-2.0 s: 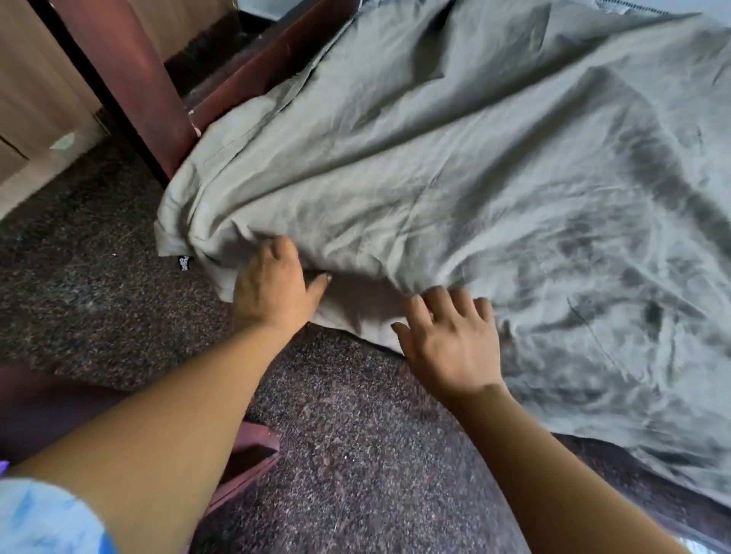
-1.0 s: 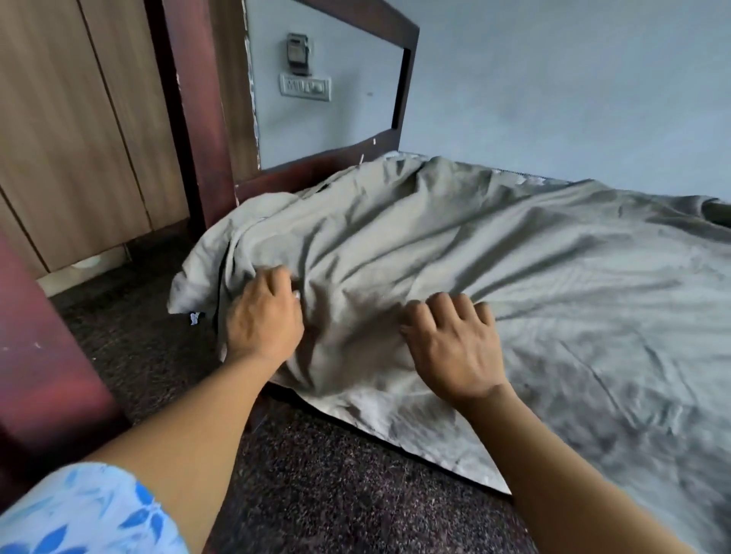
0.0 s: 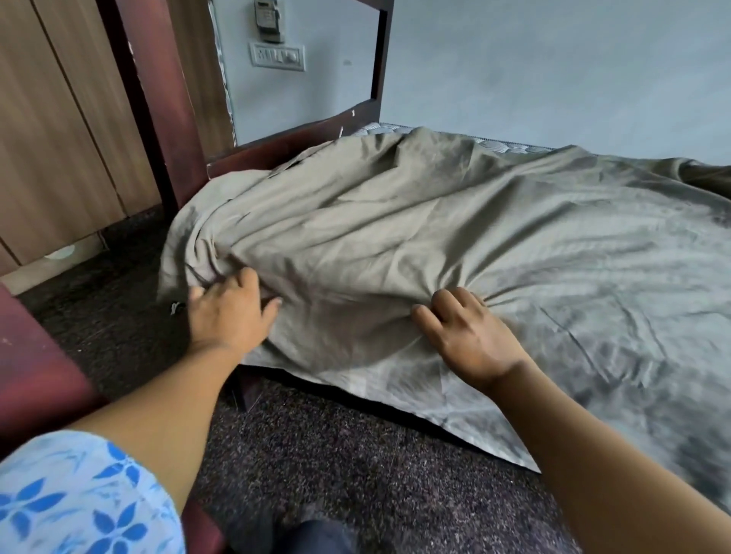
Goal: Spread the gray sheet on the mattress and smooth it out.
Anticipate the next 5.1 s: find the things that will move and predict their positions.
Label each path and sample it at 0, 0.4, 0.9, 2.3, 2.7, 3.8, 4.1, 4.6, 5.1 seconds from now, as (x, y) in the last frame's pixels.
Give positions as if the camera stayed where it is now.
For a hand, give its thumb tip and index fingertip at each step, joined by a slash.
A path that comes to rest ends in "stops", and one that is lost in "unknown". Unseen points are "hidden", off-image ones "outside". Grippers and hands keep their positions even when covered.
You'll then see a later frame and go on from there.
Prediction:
gray bed sheet: (514, 263) (502, 269) (499, 278) (461, 290) (461, 276) (417, 251) (411, 237) (412, 236) (514, 276)
left hand: (273, 301)/(242, 291) (285, 302)/(280, 300) (281, 349)/(263, 346) (290, 359)/(278, 355) (300, 354)/(289, 344) (290, 346)/(289, 347) (266, 326)/(287, 332) (260, 326)/(282, 359) (394, 395)/(372, 375)
right hand: (443, 318)/(435, 315) (430, 331)/(440, 325) (446, 375)/(452, 403) (397, 399)/(404, 418) (350, 295)/(360, 280) (351, 268)/(346, 265) (350, 243)/(345, 247) (341, 260)/(340, 260) (369, 306)/(380, 269)

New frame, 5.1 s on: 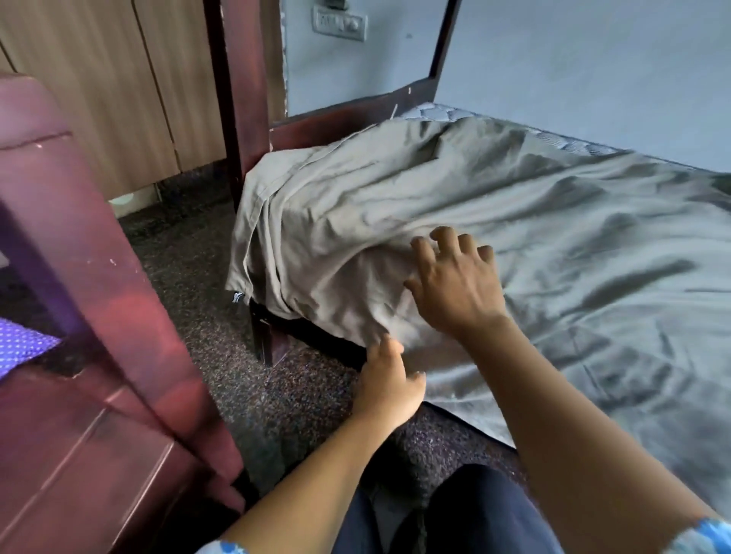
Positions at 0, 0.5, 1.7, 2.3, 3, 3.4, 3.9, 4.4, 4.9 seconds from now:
gray bed sheet: (560, 274) (586, 283) (596, 289) (563, 278) (543, 251) (572, 265) (625, 314) (631, 304) (705, 313)
left hand: (418, 370)/(400, 349) (429, 397)/(414, 385) (431, 389)/(438, 378) (412, 365)/(425, 370) (407, 320)/(460, 331) (444, 379)/(461, 398) (540, 449)/(541, 454) (569, 459)/(583, 472) (671, 518)/(691, 524)
right hand: (408, 284)/(425, 250) (479, 299)/(493, 290) (539, 306)/(539, 306) (554, 316)/(557, 318) (572, 288)/(566, 287) (547, 291)/(547, 297) (684, 385)/(696, 374) outside outside

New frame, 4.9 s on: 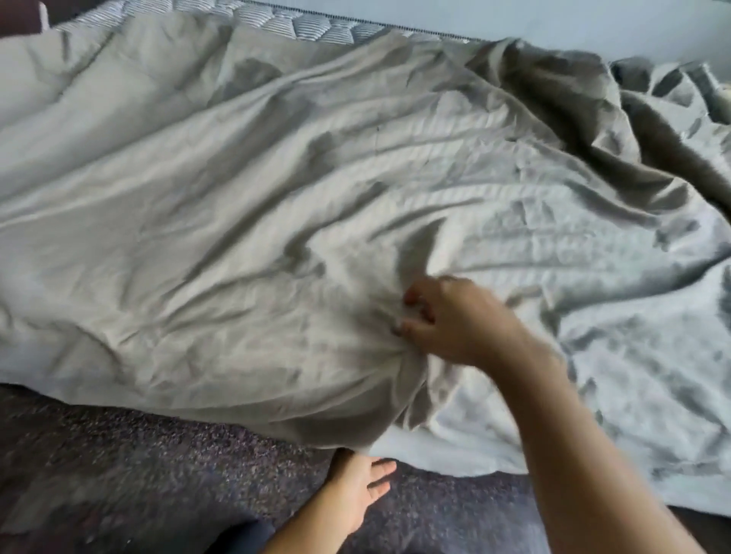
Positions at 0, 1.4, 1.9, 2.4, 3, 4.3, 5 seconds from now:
gray bed sheet: (377, 240) (385, 302) (381, 305) (381, 315) (365, 316) (342, 296) (350, 287)
left hand: (370, 439)/(389, 435) (343, 422)/(351, 409) (392, 417)/(382, 403) (398, 434)/(385, 421) (357, 407)/(362, 411) (355, 395)/(366, 392) (386, 409)/(386, 400)
right hand: (390, 319)/(405, 294) (445, 414)/(467, 354) (511, 382)/(508, 385) (543, 411)/(553, 388) (458, 388)/(466, 365) (495, 361)/(484, 349) (490, 358)/(481, 348)

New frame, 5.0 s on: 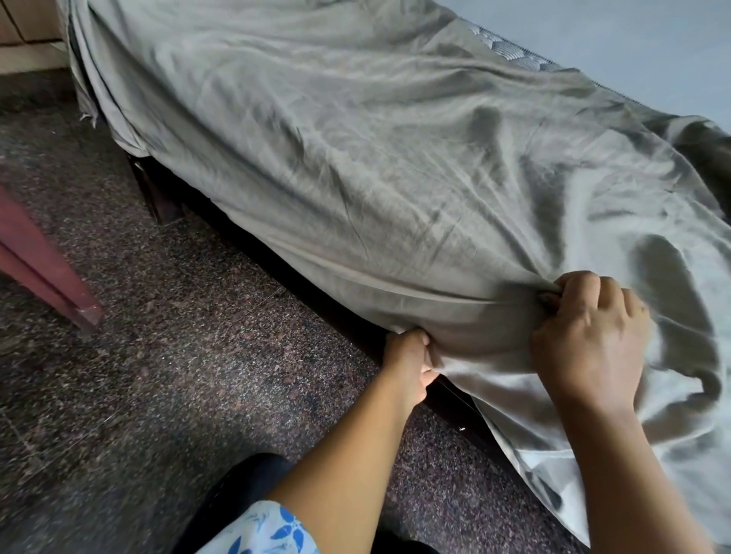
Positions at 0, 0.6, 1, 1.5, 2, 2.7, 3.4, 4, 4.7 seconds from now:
gray bed sheet: (468, 206) (517, 219) (573, 276) (660, 324) (655, 329) (638, 330) (665, 337) (684, 330) outside
left hand: (432, 348)/(435, 340) (420, 379)/(420, 370) (514, 457)/(525, 463) (632, 534)/(640, 545) (609, 498)/(597, 478) (647, 524)/(644, 513) (631, 485)/(633, 487) (651, 515)/(663, 503) outside
right hand: (577, 313)/(574, 296) (559, 317)/(574, 318) (702, 482)/outside outside outside outside outside outside outside

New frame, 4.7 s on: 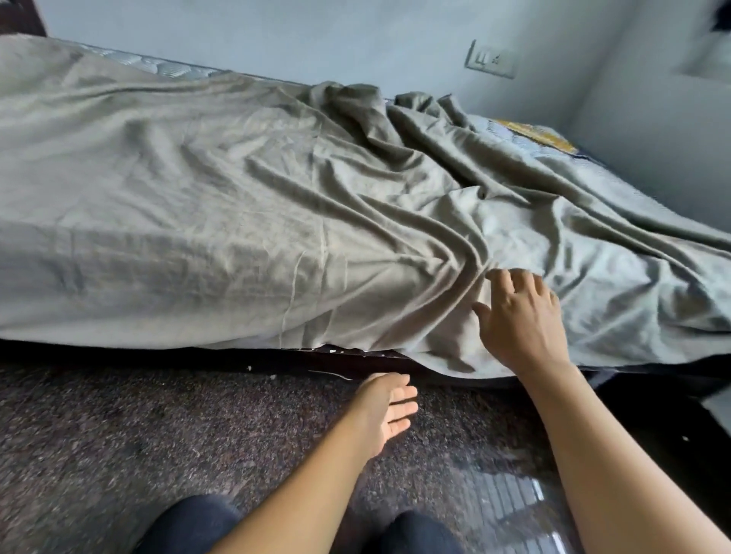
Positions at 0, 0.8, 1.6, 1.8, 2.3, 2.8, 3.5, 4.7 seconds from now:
gray bed sheet: (320, 223) (431, 205) (415, 207) (438, 216) (496, 249) (526, 235) (539, 241) (586, 247)
left hand: (405, 381)/(411, 382) (515, 333)/(525, 337) (501, 326)/(501, 341) (492, 330)/(499, 332) (528, 320)/(530, 327) (564, 313)/(562, 319) (618, 302)/(624, 314) (681, 288)/(689, 303)
right hand: (476, 307)/(497, 280) (559, 279)/(575, 268) (545, 284)/(561, 274) (548, 275)/(560, 268) (628, 303)/(643, 279) (705, 305)/(699, 298) (722, 265)/(724, 264) outside

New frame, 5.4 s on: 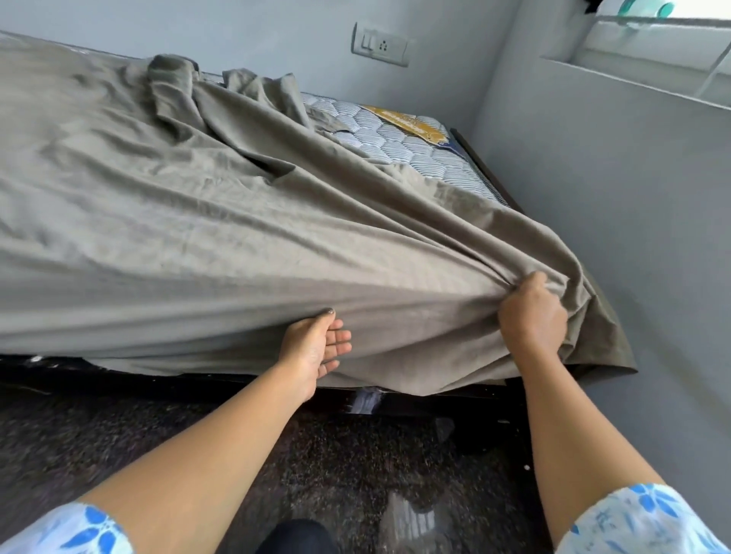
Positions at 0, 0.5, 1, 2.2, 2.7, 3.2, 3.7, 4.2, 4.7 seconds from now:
gray bed sheet: (240, 228) (88, 235) (34, 232) (45, 233) (42, 245) (128, 246) (163, 244) (171, 223) (177, 236)
left hand: (331, 312)/(343, 324) (163, 352)/(168, 348) (117, 355)/(123, 351) (61, 328)/(124, 325) (181, 390)/(204, 391) (227, 363)/(246, 364) (221, 346)/(238, 355) (220, 326)/(250, 323) (254, 375)/(257, 382)
right hand: (533, 296)/(531, 289) (208, 288)/(237, 279) (156, 287)/(173, 271) (147, 290)/(164, 267) (235, 307)/(250, 283) (311, 358)/(314, 328) (312, 285)/(311, 281) (320, 250)/(311, 238) (318, 271)/(314, 266)

